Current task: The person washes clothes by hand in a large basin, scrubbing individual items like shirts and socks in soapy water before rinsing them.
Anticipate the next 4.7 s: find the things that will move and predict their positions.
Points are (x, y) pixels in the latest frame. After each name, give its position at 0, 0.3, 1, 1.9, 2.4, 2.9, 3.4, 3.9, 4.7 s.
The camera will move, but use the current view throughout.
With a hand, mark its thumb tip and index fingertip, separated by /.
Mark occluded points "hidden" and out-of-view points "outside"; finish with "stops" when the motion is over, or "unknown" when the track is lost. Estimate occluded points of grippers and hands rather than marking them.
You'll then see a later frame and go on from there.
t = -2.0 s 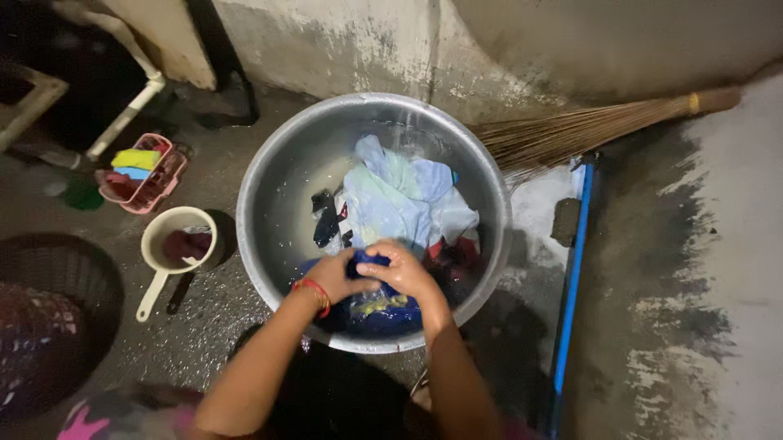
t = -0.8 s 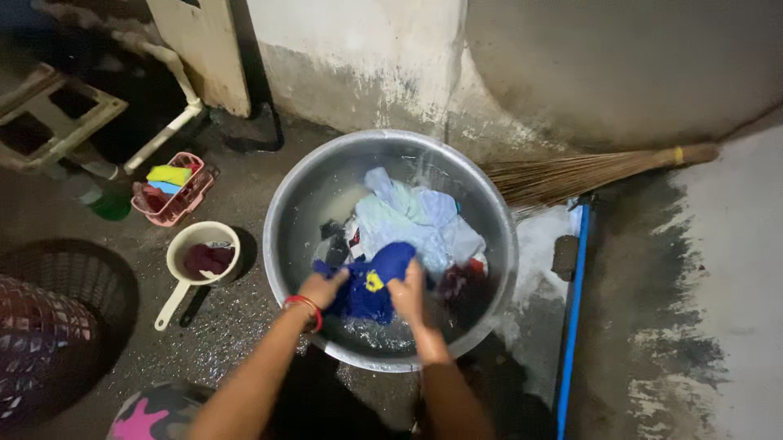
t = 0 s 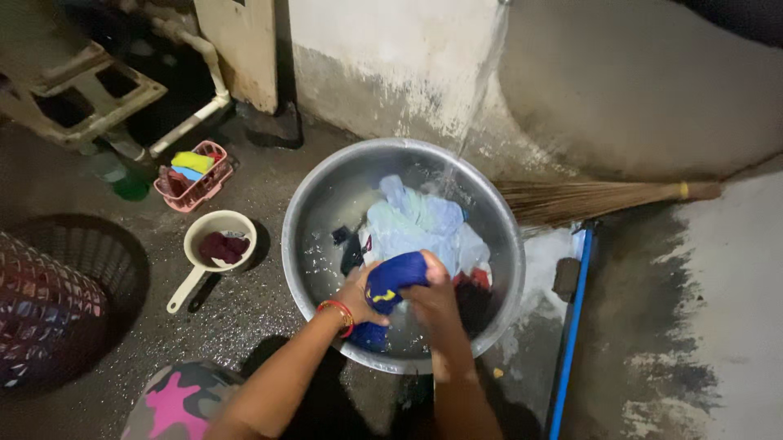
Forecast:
dark blue garment with yellow print: (390, 286) (419, 262) (413, 281) (390, 286) (375, 306) (345, 277) outside outside hidden
light blue and green shirt: (414, 225) (414, 225) (414, 225) (414, 225) (414, 225) (414, 225) (414, 225) (414, 225) (413, 251)
left hand: (388, 322)/(381, 266) (388, 275)/(377, 253) (382, 293)/(377, 270) (401, 318)/(395, 314) (400, 349)/(404, 342) (337, 273)/(330, 266) outside (287, 255)/(265, 226) (383, 299)/(374, 274)
right hand: (406, 290)/(410, 263) (485, 277)/(479, 266) (442, 279)/(446, 248) (383, 270)/(379, 277) (366, 307)/(367, 301) (338, 262)/(344, 251) outside/(5, 203) (306, 242)/(307, 219) (395, 253)/(396, 254)

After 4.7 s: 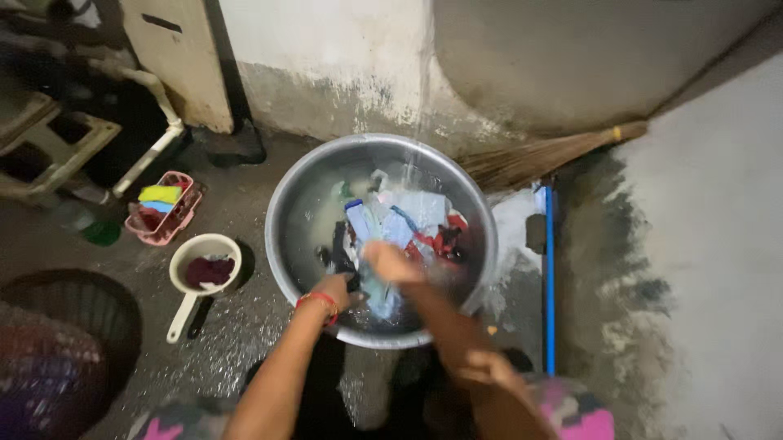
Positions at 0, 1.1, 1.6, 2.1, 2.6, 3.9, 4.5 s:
light blue and green shirt: (382, 247) (379, 228) (369, 254) (404, 232) (385, 226) (393, 224) (392, 247)
left hand: (361, 298)/(349, 277) (327, 238)/(320, 215) (354, 315)/(356, 312) (268, 241)/(266, 239) (289, 214)/(277, 198) (318, 198)/(308, 200) (377, 307)/(377, 292)
right hand: (364, 252)/(365, 252) (441, 199)/(448, 194) (385, 306)/(377, 294) (494, 215)/(498, 213) (481, 202)/(485, 199) (503, 206)/(512, 207) (396, 304)/(396, 292)

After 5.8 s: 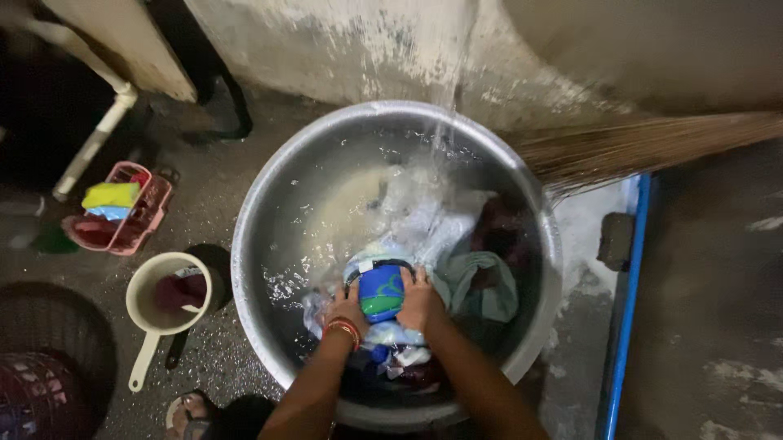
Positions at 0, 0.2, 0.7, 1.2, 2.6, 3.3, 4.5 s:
light blue and green shirt: (385, 287) (386, 291) (405, 291) (401, 238) (378, 297) (406, 296) (397, 291)
left hand: (367, 322)/(353, 279) (373, 317)/(357, 285) (383, 288)/(389, 268) (446, 252)/(459, 249) (356, 273)/(372, 285) (378, 287)/(423, 279) (410, 343)/(404, 343)
right hand: (405, 309)/(402, 269) (411, 302)/(407, 276) (401, 261)/(393, 253) (381, 284)/(405, 238) (393, 328)/(377, 303) (416, 289)/(400, 269) (403, 285)/(390, 275)

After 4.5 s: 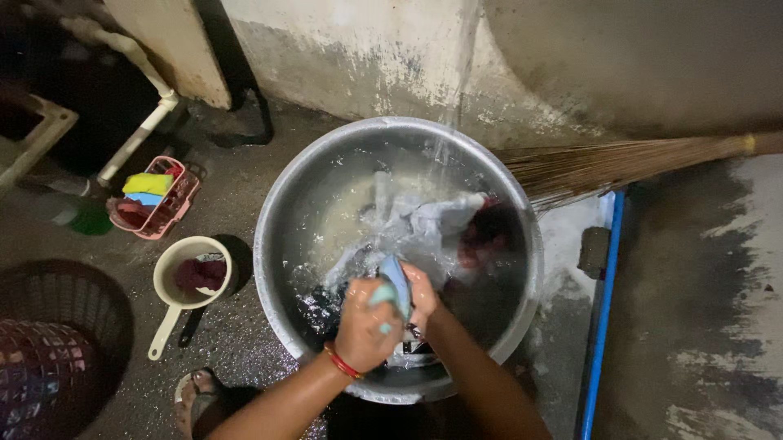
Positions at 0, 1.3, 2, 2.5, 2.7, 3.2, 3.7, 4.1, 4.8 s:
light blue and green shirt: (391, 291) (386, 204) (293, 170) outside outside outside stops
pale grey garment: (416, 226) (416, 226) (416, 226) (416, 226) (416, 226) (416, 226) (416, 226) (405, 241) (371, 267)
left hand: (398, 320)/(393, 318) (337, 195)/(336, 194) (171, 180)/(173, 174) outside outside (293, 277)/(266, 275) (291, 283)/(278, 288) (282, 288)/(268, 299) (286, 322)/(269, 330)
right hand: (396, 279)/(385, 270) (442, 113)/(473, 54) (280, 55)/outside outside outside (331, 283)/(342, 260) (293, 298)/(294, 276) (384, 263)/(389, 252) (386, 248)/(397, 235)

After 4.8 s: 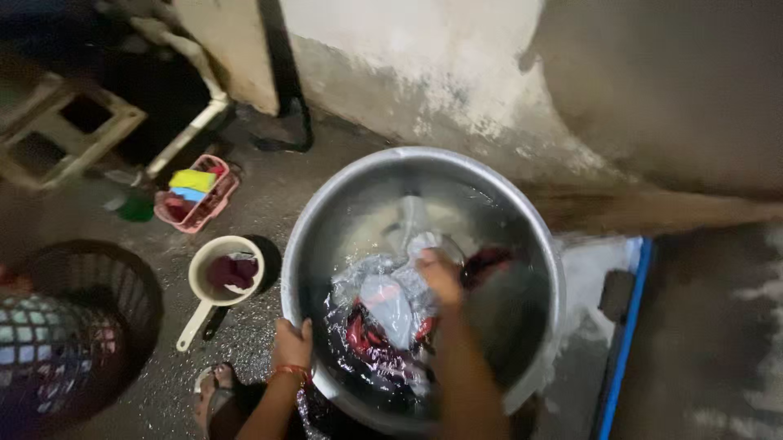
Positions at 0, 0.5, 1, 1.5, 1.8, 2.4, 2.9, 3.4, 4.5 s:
large metal basin: (422, 290) (430, 293) (427, 294) (418, 286) (394, 293) (309, 321) (257, 355) (210, 376) (124, 412)
cream plastic dipper with maroon cloth: (226, 271) (226, 271) (221, 275) (228, 269) (198, 277) (82, 329) (28, 375) (46, 391) outside
pale grey garment: (398, 284) (115, 397) stops
left hand: (310, 324)/(292, 329) (276, 328)/(254, 330) (221, 304)/(210, 314) (269, 304)/(269, 315) (243, 311)/(242, 319) (139, 365)/(130, 371) (74, 415)/(57, 418) outside outside
right hand: (413, 266)/(425, 256) (434, 257)/(449, 227) (531, 261)/(569, 250) (543, 271)/(555, 266) (516, 271)/(531, 269) (447, 282)/(454, 275) (410, 297)/(416, 281) (375, 308)/(386, 314) outside

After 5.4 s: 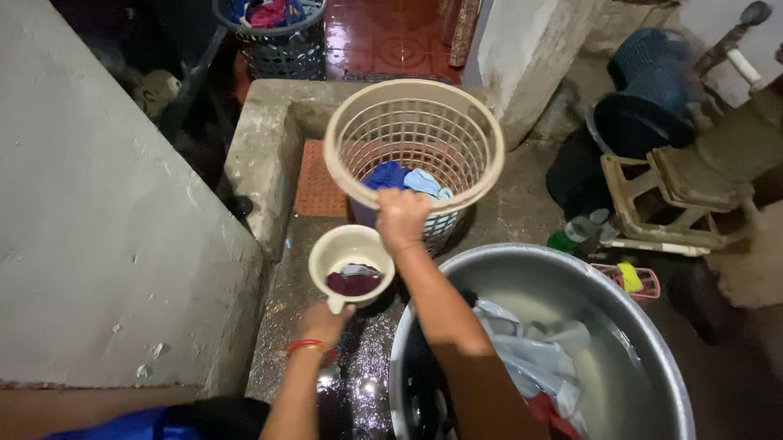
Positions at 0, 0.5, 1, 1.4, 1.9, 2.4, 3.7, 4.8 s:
large metal basin: (538, 373) (538, 373) (538, 373) (538, 373) (498, 402) (492, 377) hidden hidden
cream plastic dipper with maroon cloth: (351, 264) (387, 264) (385, 263) (374, 269) (371, 300) (293, 274) hidden hidden
beige plastic laundry basket: (414, 156) (427, 144) (464, 155) (485, 155) (485, 155) (485, 155) hidden hidden
left hand: (351, 309)/(340, 309) (382, 309)/(365, 311) (383, 306)/(363, 309) (371, 317)/(354, 324) (363, 344)/(345, 342) (308, 311)/(300, 321) outside unknown
right hand: (387, 203)/(382, 198) (476, 189)/(472, 184) (474, 222)/(472, 220) (489, 251)/(503, 222) (647, 431)/outside (629, 416)/(637, 422) unknown

